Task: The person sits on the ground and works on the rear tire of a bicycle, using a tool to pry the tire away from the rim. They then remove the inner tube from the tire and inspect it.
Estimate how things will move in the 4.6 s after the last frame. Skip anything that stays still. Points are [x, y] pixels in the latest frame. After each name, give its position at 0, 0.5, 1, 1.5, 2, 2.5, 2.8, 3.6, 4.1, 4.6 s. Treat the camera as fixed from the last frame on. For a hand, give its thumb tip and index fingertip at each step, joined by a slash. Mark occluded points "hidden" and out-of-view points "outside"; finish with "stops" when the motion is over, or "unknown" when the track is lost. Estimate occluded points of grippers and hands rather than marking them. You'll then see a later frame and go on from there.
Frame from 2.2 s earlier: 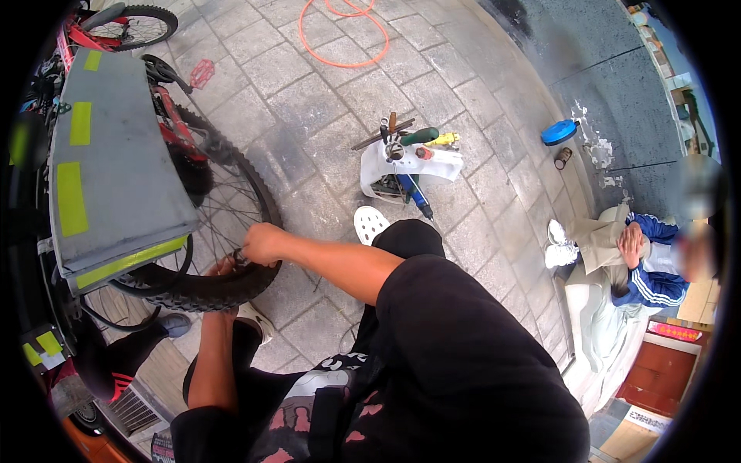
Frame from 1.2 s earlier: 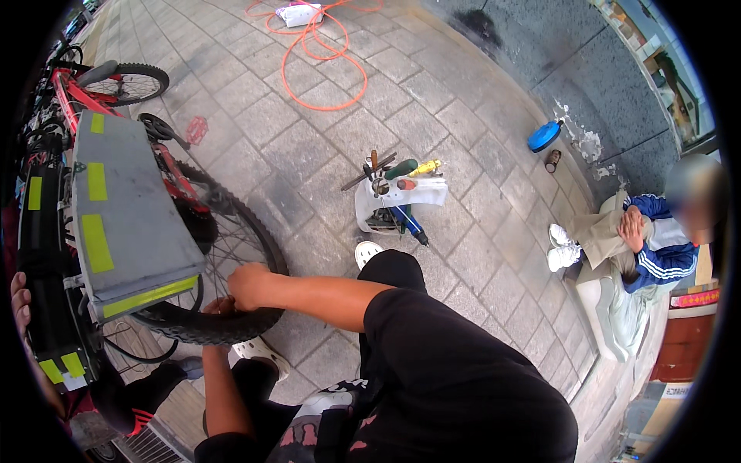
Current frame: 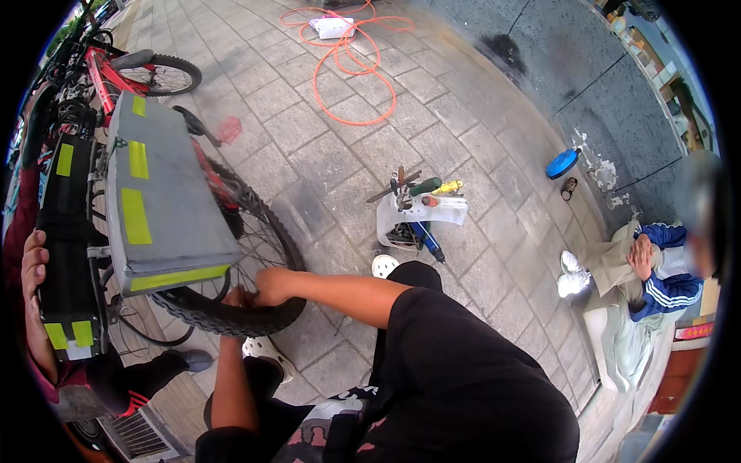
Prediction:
left hand: [247, 291]/[248, 301] [242, 289]/[254, 302] [245, 283]/[256, 288] [247, 287]/[253, 282] [244, 287]/[258, 290] [250, 286]/[261, 289] [255, 290]/[266, 289] [256, 293]/[262, 299] [246, 294]/[247, 299] [253, 293]/[262, 292]
right hand: [253, 304]/[270, 291] [261, 303]/[275, 303] [266, 300]/[281, 294] [256, 297]/[270, 295] [262, 284]/[270, 293] [261, 288]/[274, 294] [265, 298]/[279, 293] [265, 297]/[284, 300] [265, 294]/[271, 296] [262, 302]/[272, 304]

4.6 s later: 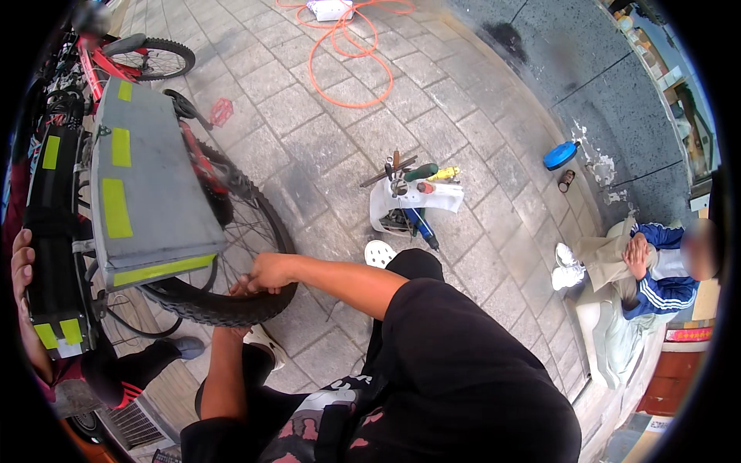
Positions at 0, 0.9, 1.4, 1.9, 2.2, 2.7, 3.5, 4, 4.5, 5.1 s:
small metal spoke wrench: [251, 282] [250, 280] [250, 280] [260, 282] [264, 282] [267, 281] [261, 280] [256, 279] [256, 281] [258, 242]
left hand: [242, 279]/[252, 278] [245, 276]/[246, 284] [242, 280]/[247, 284] [249, 276]/[257, 280] [255, 277]/[256, 277] [254, 269]/[259, 279] [245, 274]/[250, 276] [246, 276]/[255, 275] [243, 276]/[251, 275] [223, 310]/[214, 311]
right hand: [252, 289]/[262, 291] [251, 289]/[269, 286] [255, 288]/[264, 280] [261, 284]/[268, 289] [266, 279]/[270, 283] [268, 275]/[271, 280] [254, 289]/[261, 282] [258, 284]/[269, 280] [257, 278]/[264, 284] [259, 241]/[264, 248]

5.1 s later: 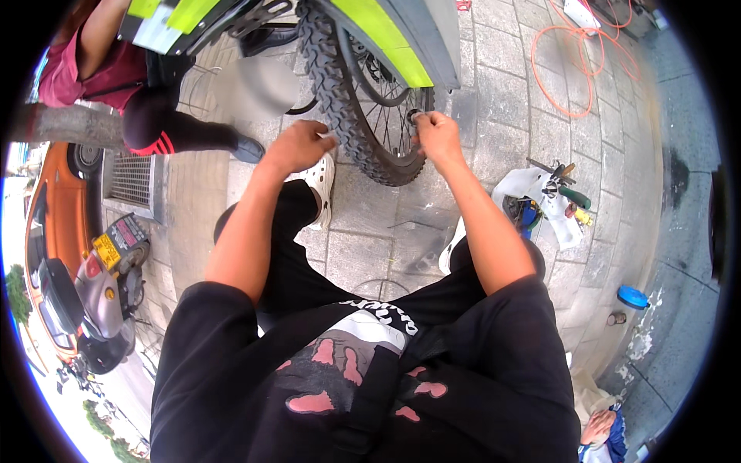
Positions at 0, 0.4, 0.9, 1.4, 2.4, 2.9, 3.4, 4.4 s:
red bicycle with knobby rear wheel and grey pannier: [353, 58] [368, 57] [361, 31] [378, 15] [368, 19] [368, 20] [362, 21] [387, 10]
small metal spoke wrench: [415, 117] [437, 163] [439, 155] [440, 145] hidden hidden hidden hidden
left hand: [333, 141]/[319, 137] [268, 71]/[289, 76] [260, 57]/[288, 76] [265, 51]/[291, 67] stops
right hand: [419, 117]/[414, 126] [429, 136]/[421, 136] [420, 140]/[417, 143] [423, 110]/[409, 103] [515, 177]/[513, 181] [512, 180]/[509, 182] [485, 192]/[488, 188] [429, 124]/[415, 114]

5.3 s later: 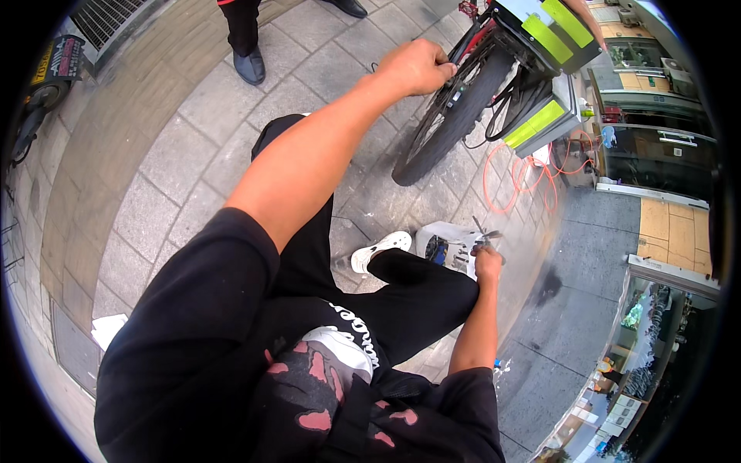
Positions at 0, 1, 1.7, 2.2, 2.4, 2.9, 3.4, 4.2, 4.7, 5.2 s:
red bicycle with knobby rear wheel and grey pannier: [486, 81] [488, 83] [456, 135] [461, 126] [480, 113] [486, 104] [482, 98] [479, 83] [489, 78] [489, 78]
thin black hex key: hidden hidden [347, 222] [347, 222] [347, 222] [347, 222] [347, 222] [372, 226] [409, 171] [371, 54]
left hand: [452, 70]/[440, 66] [455, 71]/[442, 66] [465, 46]/[450, 41] [440, 17]/[439, 26] [437, 13]/[439, 25] [437, 16]/[444, 34] [434, 18]/[442, 35] [427, 31]/[441, 44] [418, 148]/[412, 139] [359, 54]/[355, 54]
right hand: [480, 249]/[475, 249] [479, 252]/[474, 249] [447, 237]/[448, 238] [374, 238]/[372, 236] [366, 236]/[363, 234] [359, 240]/[357, 239] [358, 240]/[359, 235] [374, 230]/[371, 230] [407, 184]/[407, 182] [456, 152]/[465, 155]

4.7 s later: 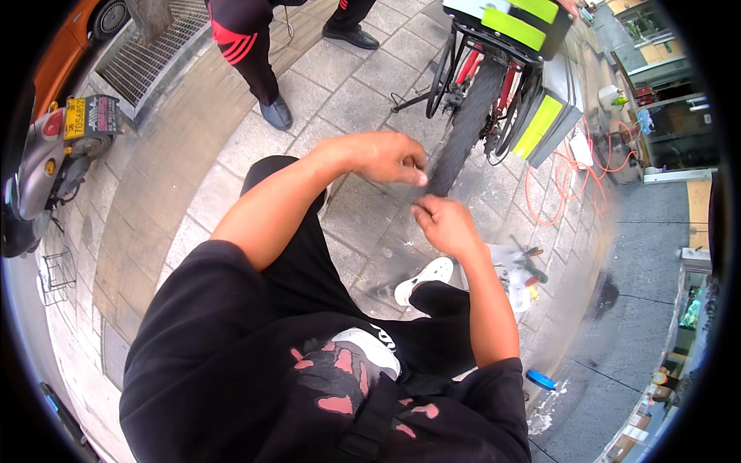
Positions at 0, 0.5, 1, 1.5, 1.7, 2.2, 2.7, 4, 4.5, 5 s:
thin black hex key: [417, 199] [360, 92] [412, 79] hidden hidden hidden [412, 84] [400, 92] [421, 116] hidden
left hand: [419, 176]/[415, 167] [348, 94]/[346, 94] [414, 89]/[416, 88] [427, 115]/[428, 118] [427, 118]/[433, 119] [386, 117]/[392, 116] [402, 80]/[399, 83] [391, 88]/[386, 90] [410, 115]/[409, 116] [420, 118]/[420, 126]
right hand: [418, 212]/[420, 210] [464, 172]/[478, 173] [461, 143]/[471, 167] [452, 182]/[459, 181] [454, 187]/[463, 185] [449, 185]/[460, 181] [439, 187]/[454, 187] [313, 264]/[320, 269] [444, 225]/[439, 234] [475, 206]/[471, 213]

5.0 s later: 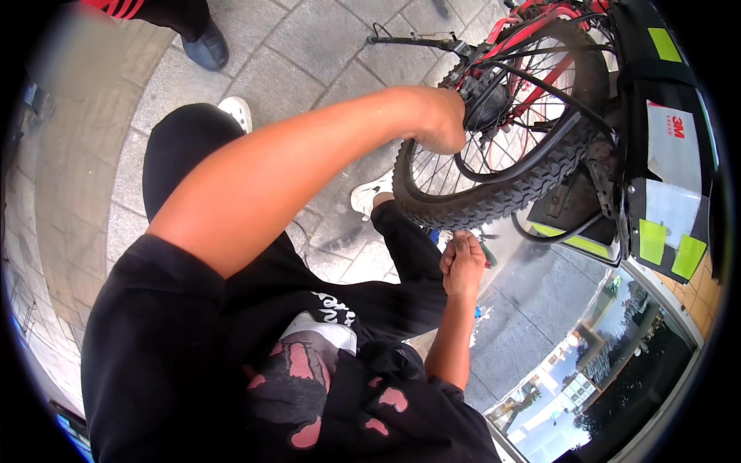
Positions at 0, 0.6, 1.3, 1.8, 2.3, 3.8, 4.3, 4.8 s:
left hand: [441, 143]/[434, 142] [455, 145]/[432, 146] [450, 151]/[436, 154] [449, 148]/[434, 144] [454, 148]/[439, 142] [447, 149]/[432, 143] [453, 152]/[438, 143] [456, 156]/[439, 151]
right hand: [461, 231]/[455, 238] [481, 231]/[472, 233] [481, 231]/[473, 229] [473, 235]/[468, 236] [471, 234]/[465, 239] [416, 232]/[422, 235] [440, 228]/[449, 239] [399, 232]/[413, 234]

